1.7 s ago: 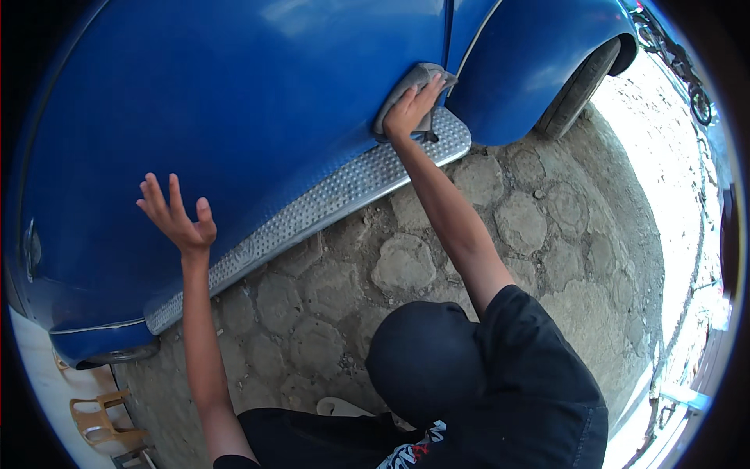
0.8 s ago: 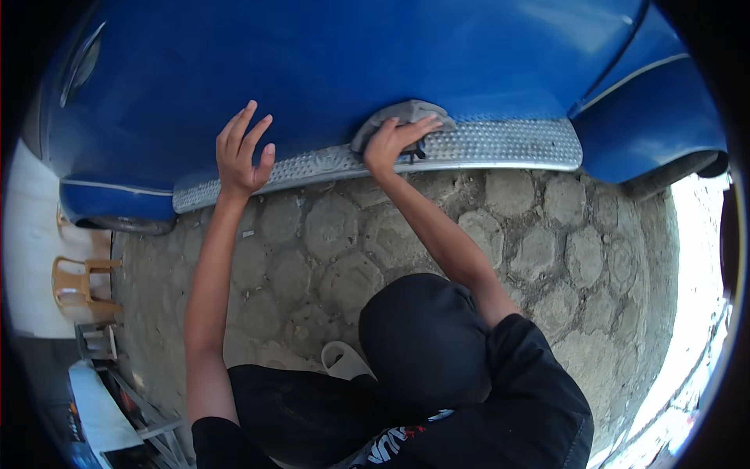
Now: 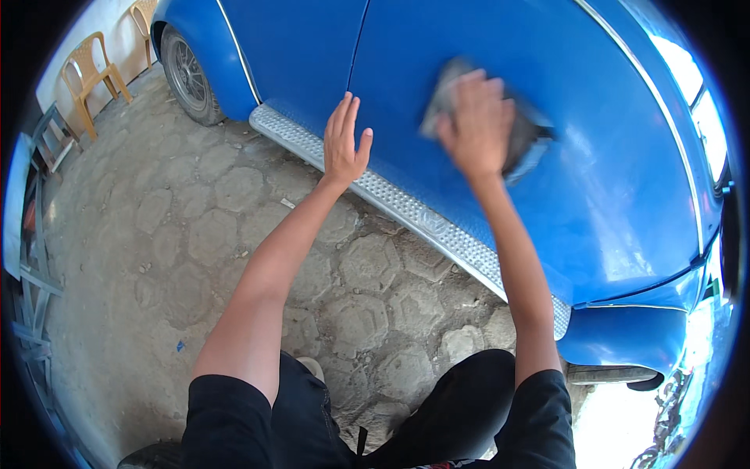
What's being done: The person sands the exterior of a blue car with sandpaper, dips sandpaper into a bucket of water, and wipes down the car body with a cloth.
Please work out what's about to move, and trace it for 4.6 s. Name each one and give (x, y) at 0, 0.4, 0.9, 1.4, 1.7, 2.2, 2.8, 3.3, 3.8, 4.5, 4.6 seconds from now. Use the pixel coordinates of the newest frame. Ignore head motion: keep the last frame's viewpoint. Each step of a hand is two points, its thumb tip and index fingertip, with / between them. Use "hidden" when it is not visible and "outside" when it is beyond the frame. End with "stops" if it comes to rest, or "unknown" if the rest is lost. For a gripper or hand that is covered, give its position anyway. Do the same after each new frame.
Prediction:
grey cloth with blue trim: (486, 120) (486, 75) (408, 106) (408, 104) (427, 118) (359, 120) (379, 103) (457, 135) (380, 69) (424, 6) (454, 16)
left hand: (370, 128)/(357, 98) (363, 134)/(349, 107) (341, 136)/(326, 111) (359, 128)/(346, 100) (417, 133)/(396, 100) (369, 118)/(343, 112) (404, 86)/(368, 67) (492, 164)/(489, 130) (404, 46)/(373, 28) outside (512, 30)/outside
right hand: (447, 121)/(468, 84) (446, 71)/(456, 26) (383, 108)/(377, 77) (381, 117)/(358, 89) (427, 112)/(403, 93) (441, 151)/(427, 129) (501, 152)/(492, 140) (558, 150)/(552, 136) (605, 162)/(602, 146) (607, 135)/(609, 121) (602, 128)/(604, 114)

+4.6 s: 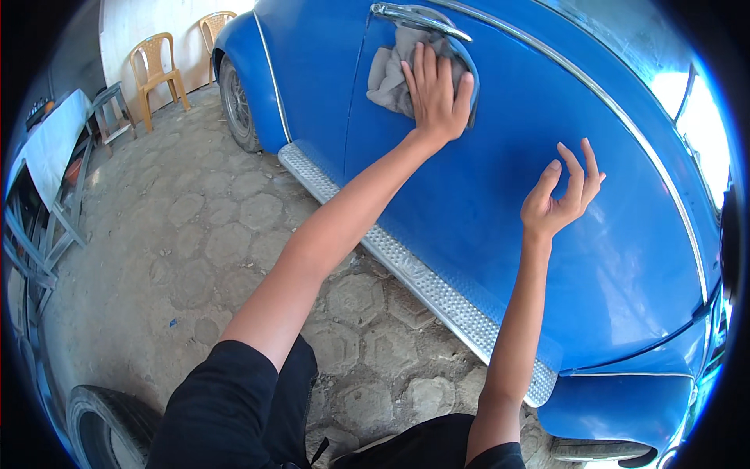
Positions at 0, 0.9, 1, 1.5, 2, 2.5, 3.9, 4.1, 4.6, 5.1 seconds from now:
grey cloth with blue trim: (420, 74) (365, 78) (360, 80) (414, 215) hidden hidden hidden hidden hidden hidden
left hand: (468, 80)/(447, 48) (380, 59)/(370, 47) (371, 63)/(363, 53) (348, 159)/(417, 182) unknown
right hand: (554, 160)/(555, 145) (550, 166)/(549, 151) (549, 163)/(548, 147) (491, 230)/(475, 237) unknown

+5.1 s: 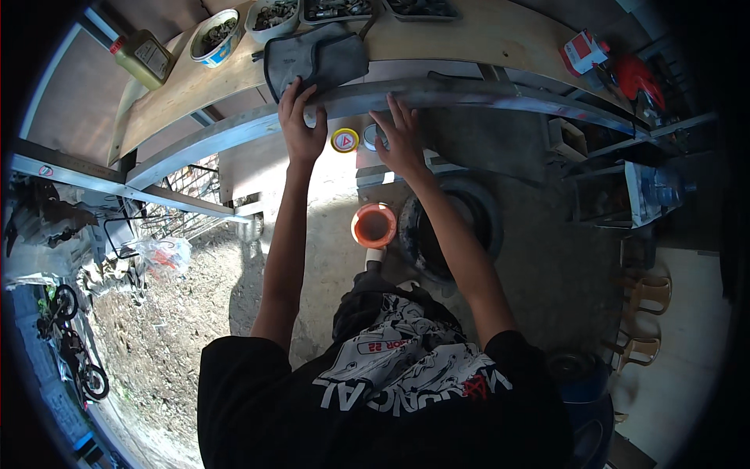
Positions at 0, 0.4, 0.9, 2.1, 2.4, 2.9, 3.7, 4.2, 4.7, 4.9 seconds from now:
small dark sandpaper piece: hidden hidden hidden (404, 242) (487, 304) (495, 403) (487, 423) (492, 414) (523, 427) (523, 437)
left hand: (320, 108)/(316, 88) (322, 155)/(319, 145) (372, 244)/(371, 236) (403, 251)/(405, 248) (485, 305)/(485, 302) (533, 375)/(529, 371) (571, 375)/(571, 377) (572, 385)/(569, 385) (561, 389)/(556, 391) (559, 404)/(556, 407)
right hand: (378, 138)/(372, 112) (393, 208)/(394, 190) (381, 243)/(384, 236) (423, 260)/(423, 257) (493, 311)/(491, 305) (495, 407)/(495, 404) (486, 426)/(484, 425) (493, 416)/(488, 420) (520, 431)/(518, 436) (520, 439)/(519, 443)

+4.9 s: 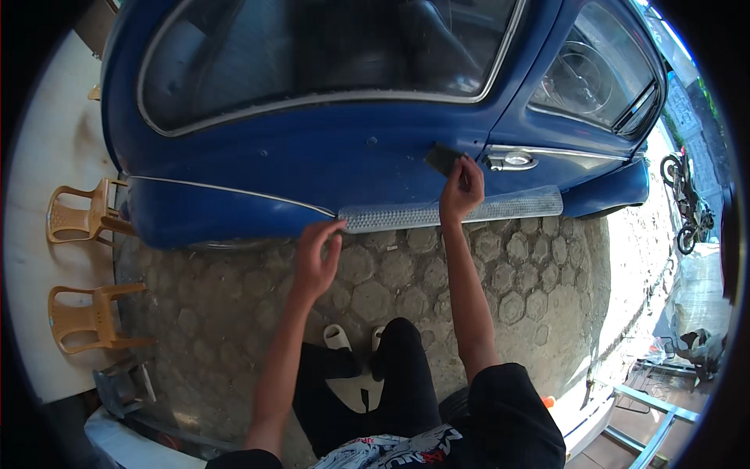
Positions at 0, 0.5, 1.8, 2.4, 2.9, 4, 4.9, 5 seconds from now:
small dark sandpaper piece: (444, 159) (433, 148) (367, 170) (438, 180) (452, 139) (436, 153) (337, 177) (332, 170)
left hand: (337, 236)/(343, 224) (341, 155)/(345, 136) (343, 143)/(343, 116) (342, 142)/(340, 114) (343, 142)/(343, 115) (344, 140)/(343, 114) (253, 179)/(235, 163) (253, 179)/(235, 163)
right hand: (460, 159)/(467, 151) (412, 152)/(453, 141) (352, 180)/(350, 166) (423, 177)/(446, 165) (425, 135)/(444, 112) (385, 162)/(427, 139) (321, 187)/(339, 161) (316, 197)/(319, 169)

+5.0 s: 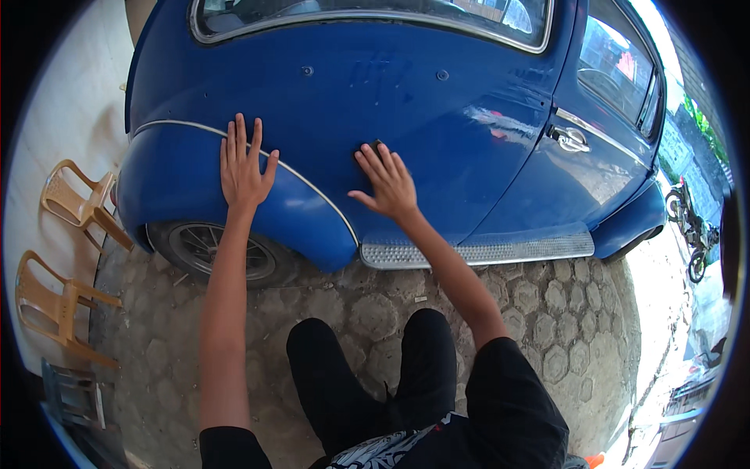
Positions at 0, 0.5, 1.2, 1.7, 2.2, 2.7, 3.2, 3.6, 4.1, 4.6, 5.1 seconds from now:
small dark sandpaper piece: (373, 156) (341, 66) (378, 68) (365, 80) (345, 157) (318, 173) (502, 78) (414, 99) (444, 53) (465, 58) (536, 85)
left hand: (273, 150)/(259, 118) (263, 148)/(257, 119) (263, 149)/(259, 118) (269, 147)/(261, 117) (262, 146)/(259, 117) (256, 149)/(256, 117) (263, 148)/(254, 120) stops
right hand: (346, 194)/(358, 150) (307, 127)/(321, 71) (333, 119)/(359, 66) (322, 130)/(337, 77) (345, 205)/(328, 165) (306, 235)/(299, 180) (459, 99)/(498, 64) (356, 145)/(393, 90) (429, 104)/(424, 48) (430, 105)/(452, 49) (502, 95)/(527, 69)

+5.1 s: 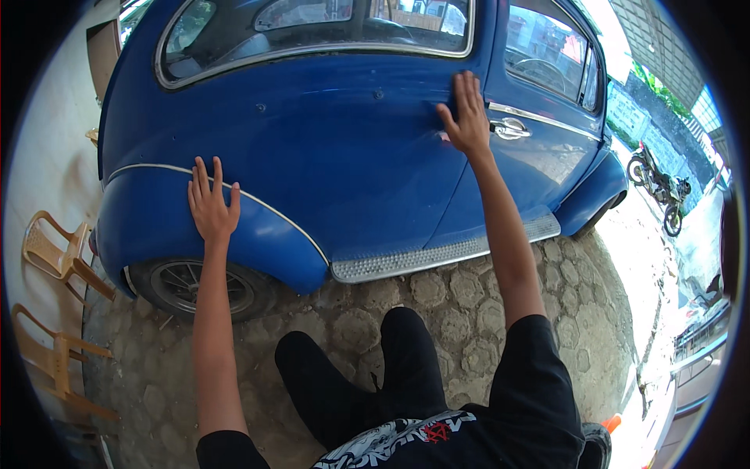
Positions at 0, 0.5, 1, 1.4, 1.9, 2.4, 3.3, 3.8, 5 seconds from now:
small dark sandpaper piece: (466, 86) (342, 89) (261, 71) (255, 97) (203, 100) (240, 140) (219, 150) (310, 216) (410, 199)
left hand: (234, 182)/(217, 156) (234, 183)/(217, 157) (233, 179)/(220, 155) (210, 174)/(206, 153) (180, 185)/(174, 164) (180, 182)/(175, 164) (179, 183)/(176, 165) (177, 184)/(176, 166) (235, 210)/(223, 187)
right hand: (436, 101)/(456, 72) (310, 129)/(333, 85) (235, 129)/(249, 74) (249, 147)/(244, 105) (204, 147)/(192, 114) (250, 197)/(231, 152) (232, 210)/(213, 161) (309, 260)/(296, 220) (363, 199)/(404, 193)

